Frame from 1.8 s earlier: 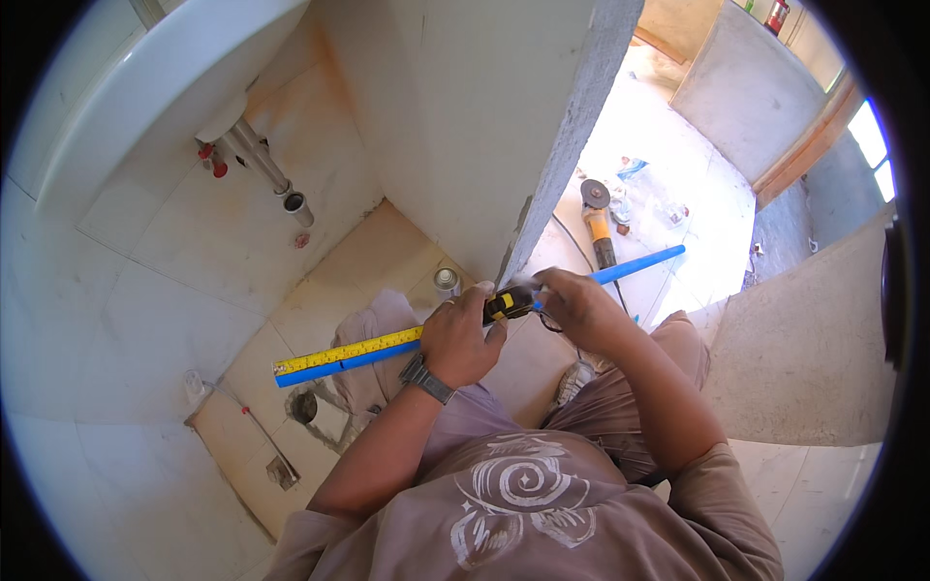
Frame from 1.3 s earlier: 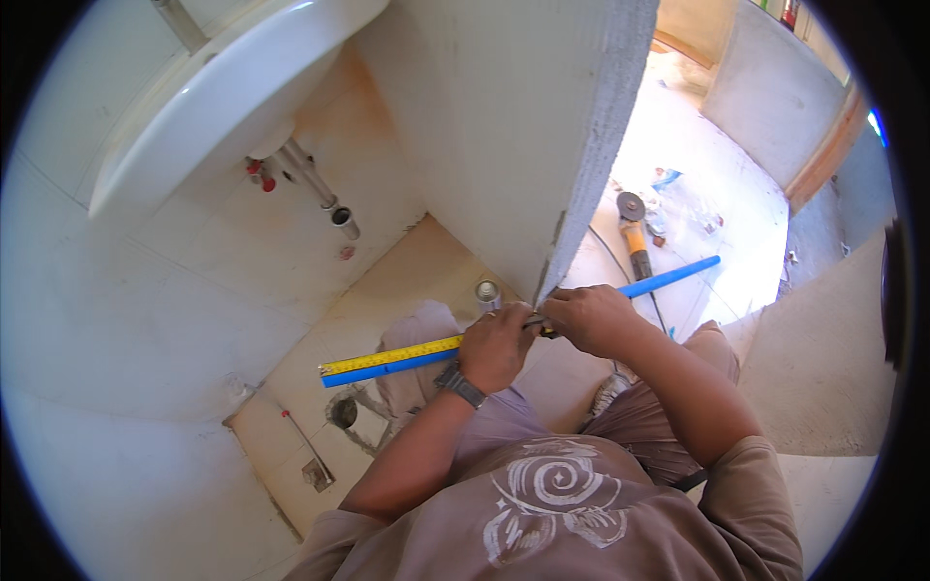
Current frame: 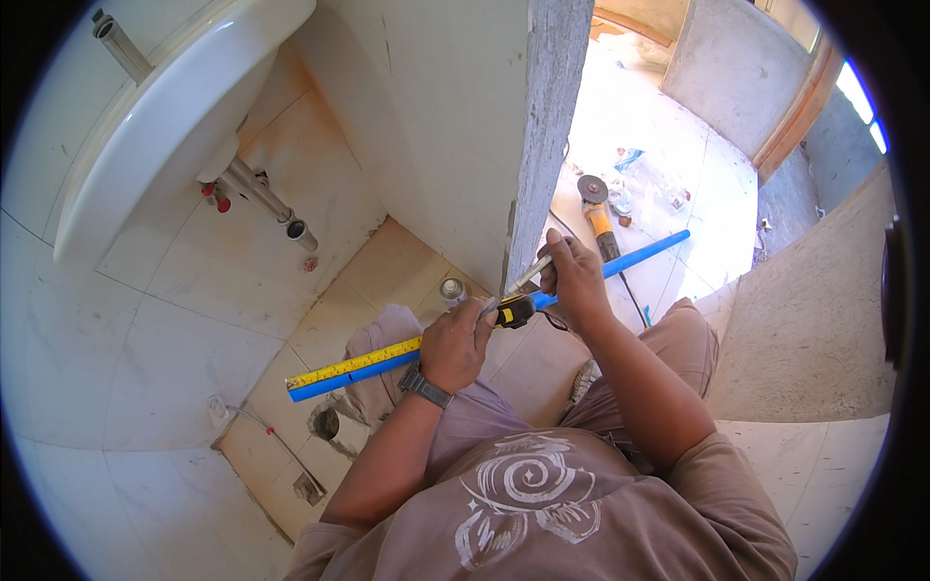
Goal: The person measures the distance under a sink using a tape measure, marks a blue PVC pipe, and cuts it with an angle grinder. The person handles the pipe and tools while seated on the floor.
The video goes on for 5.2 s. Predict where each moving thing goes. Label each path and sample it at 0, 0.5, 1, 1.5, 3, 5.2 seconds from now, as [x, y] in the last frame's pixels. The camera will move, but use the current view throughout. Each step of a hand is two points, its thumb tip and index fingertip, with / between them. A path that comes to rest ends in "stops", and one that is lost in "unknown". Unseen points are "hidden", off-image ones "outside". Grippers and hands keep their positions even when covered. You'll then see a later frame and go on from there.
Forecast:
long blue PVC pipe: [491, 317] [491, 316] [507, 313] [526, 305] [511, 317] [642, 230]
yellow and black tape measure: [514, 311] [513, 316] [506, 310] [505, 328] [506, 321] [613, 304]
white marker pen: [529, 273] [516, 290] [600, 221] [579, 251] [542, 247] [542, 247]
left hand: [494, 315]/[480, 315] [495, 321]/[487, 312] [498, 332]/[485, 304] [482, 346]/[482, 312] [488, 343]/[481, 313] [544, 235]/[541, 243]
right hand: [549, 231]/[540, 257] [524, 258]/[524, 281] [635, 223]/[629, 229] [595, 245]/[593, 245] [523, 320]/[513, 289] [604, 287]/[614, 296]

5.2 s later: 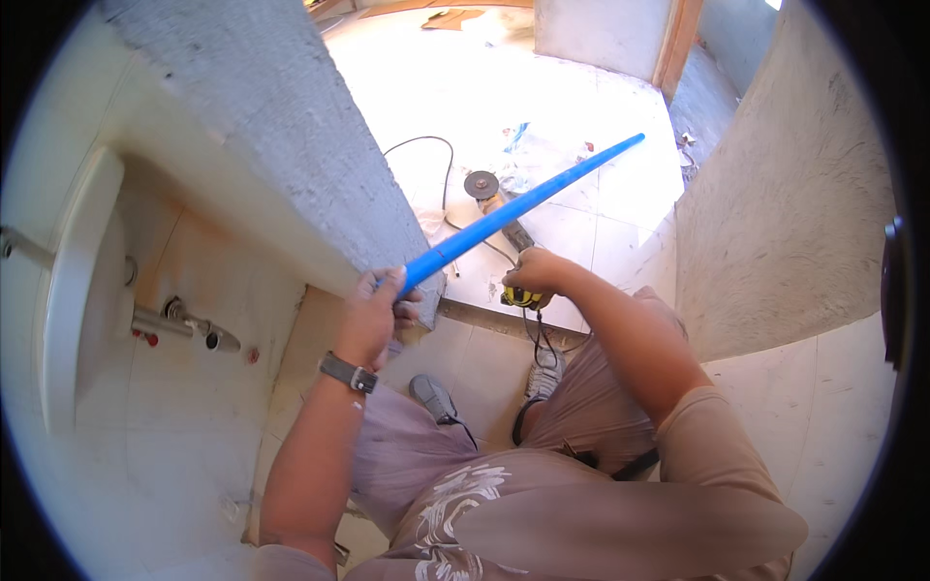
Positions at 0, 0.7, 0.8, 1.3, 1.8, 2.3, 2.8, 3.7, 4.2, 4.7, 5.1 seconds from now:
long blue PVC pipe: [501, 218] [536, 234] [538, 229] [546, 189] [465, 241] [441, 268] [322, 180] hidden [241, 294] [326, 295] [320, 318]
yellow and black tape measure: [523, 295] [474, 272] stops
yellow angle grinder: [500, 215] [498, 209] [497, 209] [518, 215] [550, 267] [551, 258] stops
left hand: [394, 271]/[399, 277] [438, 272]/[448, 287] [442, 264]/[452, 280] [454, 229]/[459, 240] [141, 358]/[160, 317] [45, 421]/[70, 375] unknown
right hand: [504, 283]/[523, 285] [492, 247]/[501, 229] [499, 240]/[509, 221] [535, 256]/[545, 240] [551, 304]/[566, 290] [563, 278]/[571, 270] [563, 171]/[573, 168] [374, 249]/[375, 193] [455, 201]/[464, 130] [645, 126]/[619, 127] [480, 142]/[494, 137]

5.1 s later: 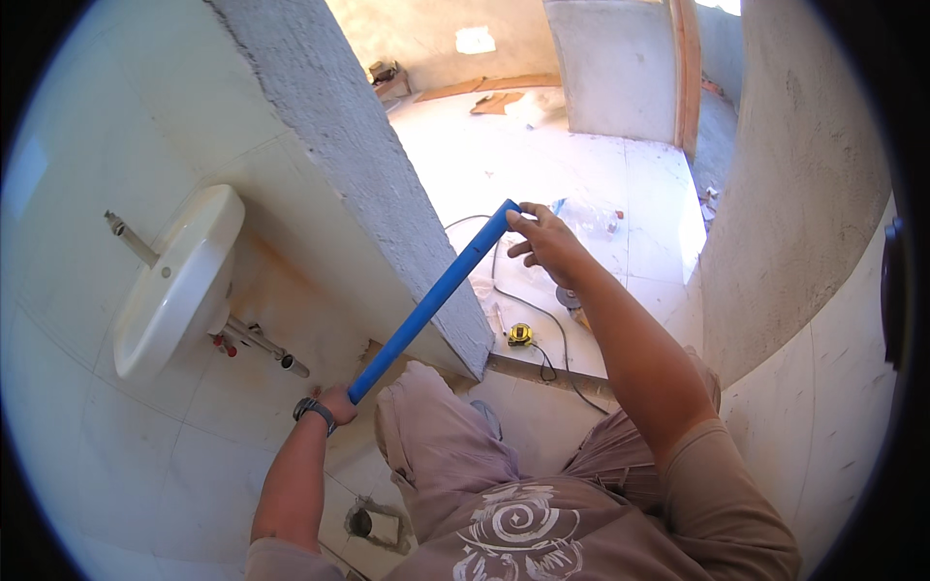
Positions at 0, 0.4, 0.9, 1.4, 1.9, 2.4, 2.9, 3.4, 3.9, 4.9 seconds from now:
long blue PVC pipe: [385, 359] [443, 357] [513, 336] [518, 390] [481, 402] [480, 398] [480, 398] [480, 398] [480, 398] [517, 361]
yellow angle grinder: [577, 311] [577, 311] [577, 311] [596, 333] [604, 297] [546, 304] [543, 290] [555, 304] [584, 321] [572, 321]
left hand: [351, 411]/[349, 396] [388, 387]/[383, 379] [519, 340]/[507, 329] [516, 381]/[510, 374] [526, 366]/[519, 360] [554, 303]/[558, 304] [559, 294]/[557, 289] [573, 308]/[567, 304] [546, 373]/[540, 364] [526, 365]/[512, 361]
right hand: [509, 215]/[523, 212] [541, 243]/[542, 246] [577, 267]/[572, 274] [597, 350]/[611, 337] [596, 310]/[607, 313] [572, 350]/[562, 371] [566, 349]/[566, 358] [555, 371]/[578, 354] [575, 359]/[594, 350] [592, 354]/[602, 332]

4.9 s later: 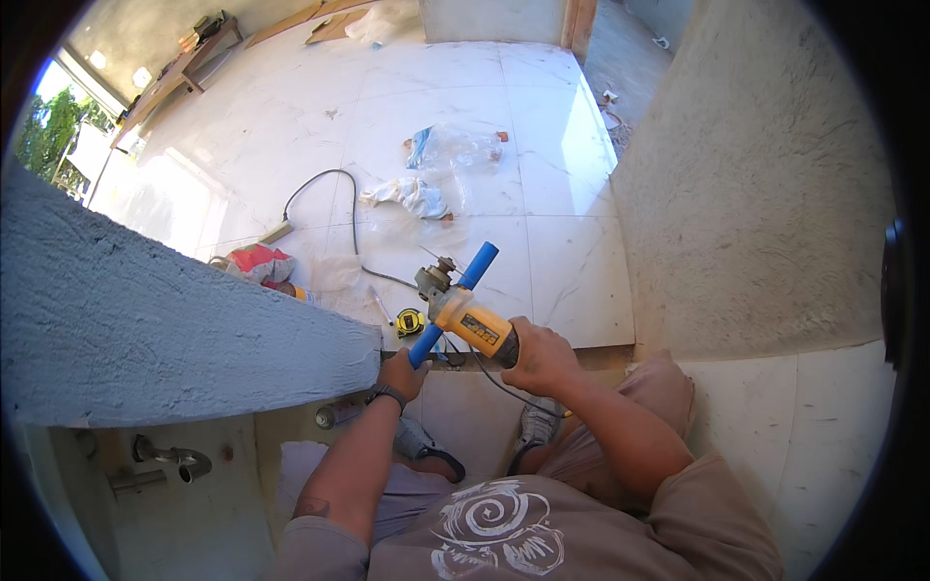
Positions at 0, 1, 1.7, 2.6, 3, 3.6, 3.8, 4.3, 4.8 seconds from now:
long blue PVC pipe: [416, 357] [431, 350] stops
left hand: [428, 366]/[410, 362] [437, 362]/[426, 357] stops

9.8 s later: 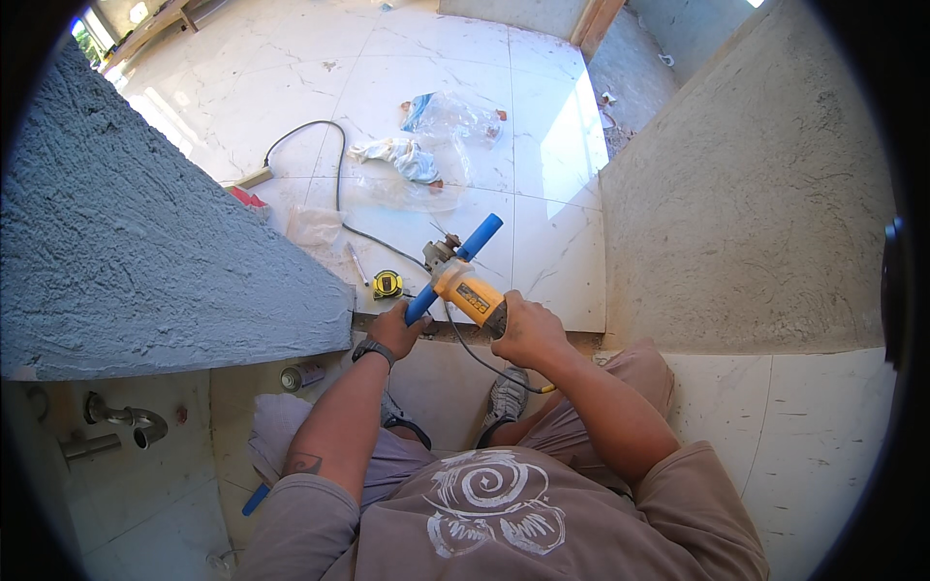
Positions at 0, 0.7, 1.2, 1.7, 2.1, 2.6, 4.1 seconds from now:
long blue PVC pipe: [411, 315] [406, 314] [395, 329] [374, 343] stops
yellow angle grinder: [468, 292] [472, 294] [490, 275] [434, 314] [430, 329] [499, 236] [566, 201]
short blue PVC pipe offcut: hidden [481, 267] [481, 267] [481, 267] [481, 267] [481, 267] [453, 247]
left hand: [428, 319]/[407, 312] [421, 320]/[402, 314] [429, 286]/[420, 280] [427, 300]/[427, 298] [432, 304]/[428, 298] [453, 331]/[432, 295] [426, 354]/[413, 317]
right hand: [503, 343]/[513, 312] [504, 345]/[516, 313] [504, 333]/[523, 301] [445, 401]/[454, 327] [437, 403]/[447, 337] [477, 287]/[498, 279] [452, 296]/[431, 275]

